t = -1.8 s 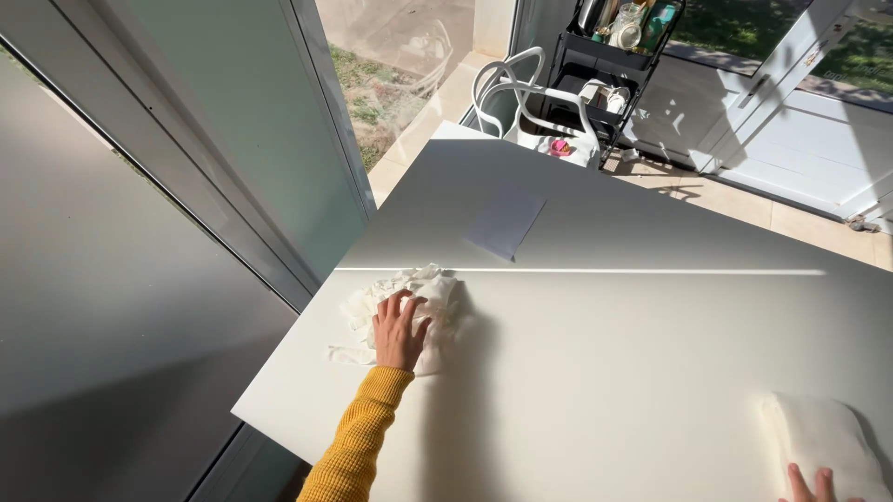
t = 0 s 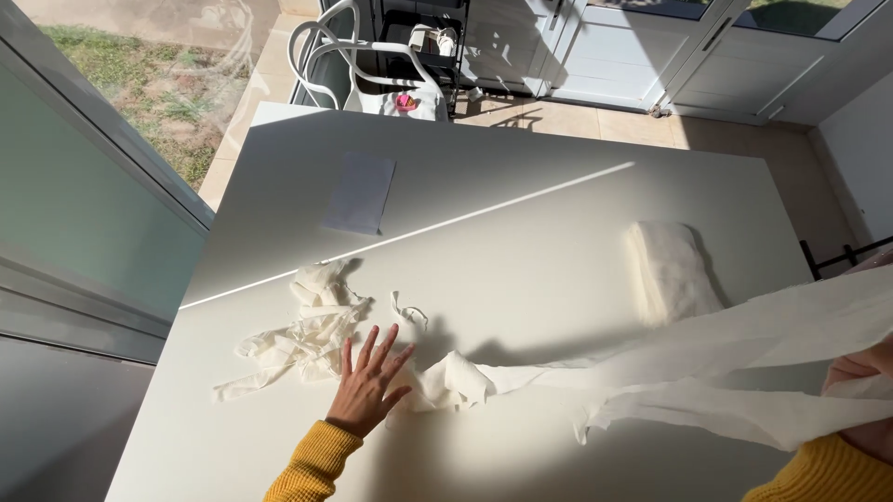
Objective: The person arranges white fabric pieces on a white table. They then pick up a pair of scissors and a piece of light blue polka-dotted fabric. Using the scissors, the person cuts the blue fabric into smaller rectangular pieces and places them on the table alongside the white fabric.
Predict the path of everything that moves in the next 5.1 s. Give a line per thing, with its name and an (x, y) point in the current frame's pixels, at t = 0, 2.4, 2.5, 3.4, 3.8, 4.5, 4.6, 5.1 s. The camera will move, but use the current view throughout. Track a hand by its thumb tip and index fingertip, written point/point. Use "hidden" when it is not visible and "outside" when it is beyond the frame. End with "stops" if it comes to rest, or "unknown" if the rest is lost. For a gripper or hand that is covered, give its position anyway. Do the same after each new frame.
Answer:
long white fabric strip: (698, 365) hidden hidden (846, 491) (866, 461) (508, 396) (508, 366) (546, 364)
small bundle of white fabric trimmings: (426, 365) (416, 291) (427, 267) (428, 247) stops
small white string: hidden (588, 344) (588, 344) (590, 336) (512, 270) stops
left hand: (407, 381)/(409, 346) (419, 306)/(421, 288) (418, 276)/(419, 255) (603, 388)/(616, 354) (596, 469)/(603, 452) (365, 333)/(357, 320) (372, 321)/(364, 298) (629, 458)/(659, 430)

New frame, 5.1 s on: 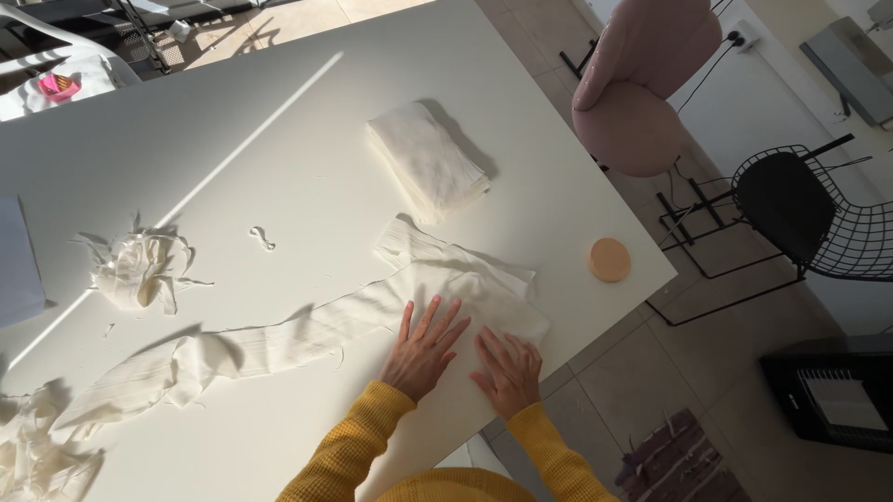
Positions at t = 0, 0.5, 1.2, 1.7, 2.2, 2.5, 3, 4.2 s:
long white fabric strip: (328, 328) (354, 315) (357, 317) (363, 309) (325, 325) (325, 325) (361, 316) (424, 312)
stack of folded white fabric: (426, 160) (426, 160) (426, 160) (426, 160) (425, 154) (395, 95) stops
round peach-colored disc: (608, 259) (608, 259) (608, 259) (608, 259) (609, 258) (556, 158) (473, 116) (473, 116)
left hand: (450, 356)/(460, 318) (485, 310)/(486, 276) (487, 307)/(490, 275) (489, 307)/(493, 274) (460, 215)/(465, 187) (434, 151)/(437, 124) (401, 306)/(383, 297) (445, 312)/(445, 285)
right hand: (475, 377)/(481, 345) (528, 400)/(530, 397) (542, 383)/(537, 402) (615, 442)/(619, 441) (605, 282)/(602, 263) (558, 172)/(559, 159) (435, 242)/(438, 219) (506, 273)/(502, 244)

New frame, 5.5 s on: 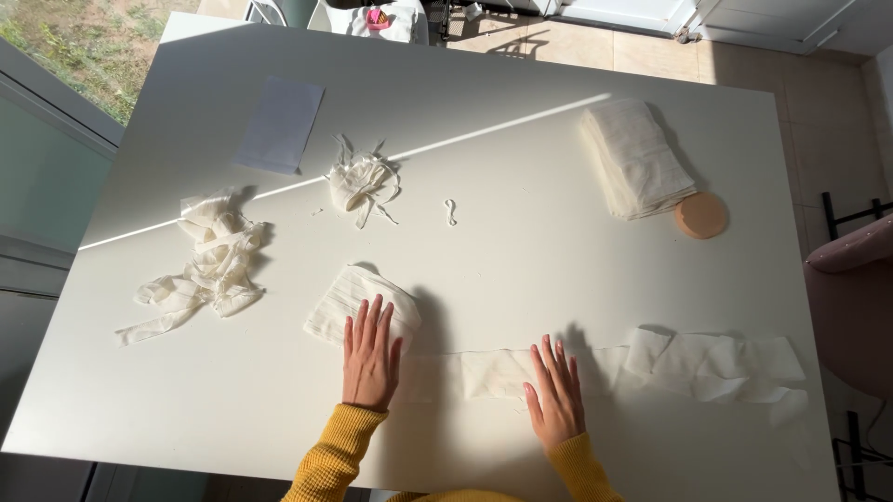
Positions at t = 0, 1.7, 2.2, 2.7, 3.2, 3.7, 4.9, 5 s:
left hand: (390, 330)/(378, 296) outside outside outside outside outside outside outside

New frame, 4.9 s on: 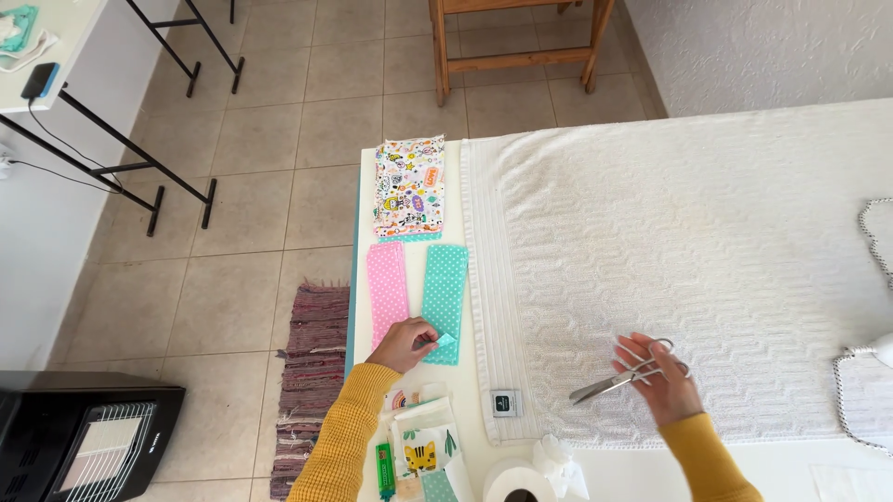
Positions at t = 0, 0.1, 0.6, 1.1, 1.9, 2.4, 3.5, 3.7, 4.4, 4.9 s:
metal scissors: (624, 378) (629, 384) (635, 421) (632, 340) (630, 345) (552, 348) (497, 265) (477, 231) (678, 389) outside
light blue polka-dot fabric piece: (444, 303) (444, 303) (441, 310) (473, 339) (492, 367) (488, 341) (548, 376) (548, 376) (544, 367) outside
light blue polka-dot fabric piece: hidden hidden hidden hidden hidden hidden (460, 316) (447, 309) (434, 304) hidden
left hand: (437, 349)/(433, 343) (437, 346)/(433, 342) (426, 318)/(424, 308) (487, 339)/(487, 323) (462, 341)/(475, 340) (496, 353)/(489, 343) (442, 366)/(445, 363) (426, 359)/(427, 358) (507, 396)/(496, 368) outside
right hand: (654, 344)/(633, 341) (668, 354)/(647, 351) (666, 421)/(660, 423) (568, 355)/(558, 355) (542, 338)/(533, 329) (499, 363)/(515, 348) (460, 275)/(465, 288) (446, 259)/(457, 256) (628, 386)/(615, 382) outside

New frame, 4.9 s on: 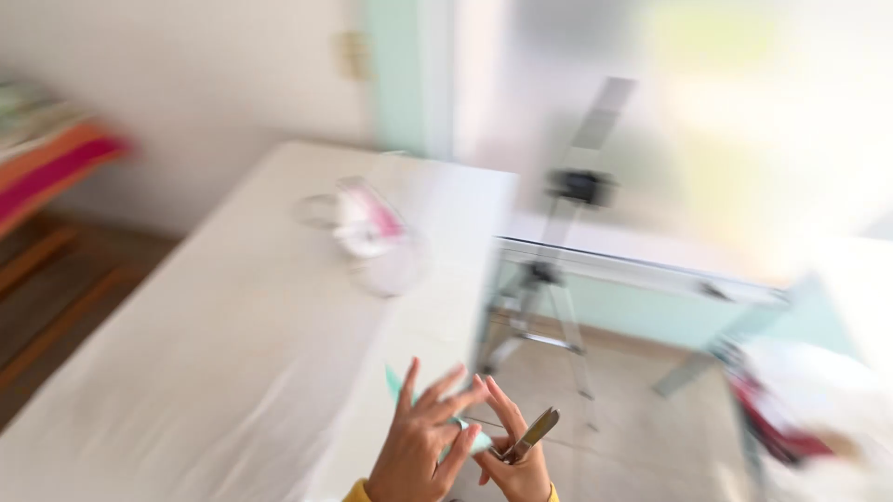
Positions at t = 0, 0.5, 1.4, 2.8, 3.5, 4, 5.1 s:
metal scissors: (525, 443) outside outside outside outside outside outside
light blue polka-dot fabric piece: (440, 416) outside outside outside outside outside outside
left hand: (471, 432)/(455, 450) outside outside outside outside outside outside
right hand: (477, 453)/(494, 387) outside outside outside outside outside outside

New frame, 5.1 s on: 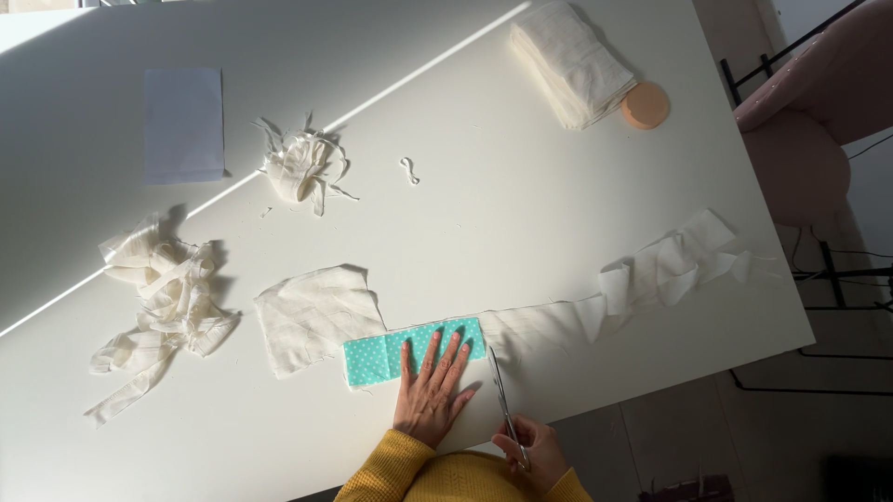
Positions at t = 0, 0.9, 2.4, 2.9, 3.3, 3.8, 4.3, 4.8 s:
metal scissors: (504, 403) (496, 379) (368, 307) (469, 379) (452, 381) (447, 378) (438, 367) (428, 356)
light blue polka-dot fabric piece: (413, 351) (415, 352) (406, 407) (415, 379) (408, 383) stops
left hand: (477, 391)/(466, 343) (475, 391)/(458, 341) (409, 412)/(392, 373) (415, 382)/(384, 340) (416, 387)/(380, 342) (416, 389)/(375, 345) stops
right hand: (495, 439)/(501, 442) (479, 406)/(490, 414) (386, 327)/(361, 303) (471, 412)/(485, 410) (449, 418)/(468, 414) (444, 411)/(462, 410) (434, 400)/(450, 400) (422, 385)/(442, 386)

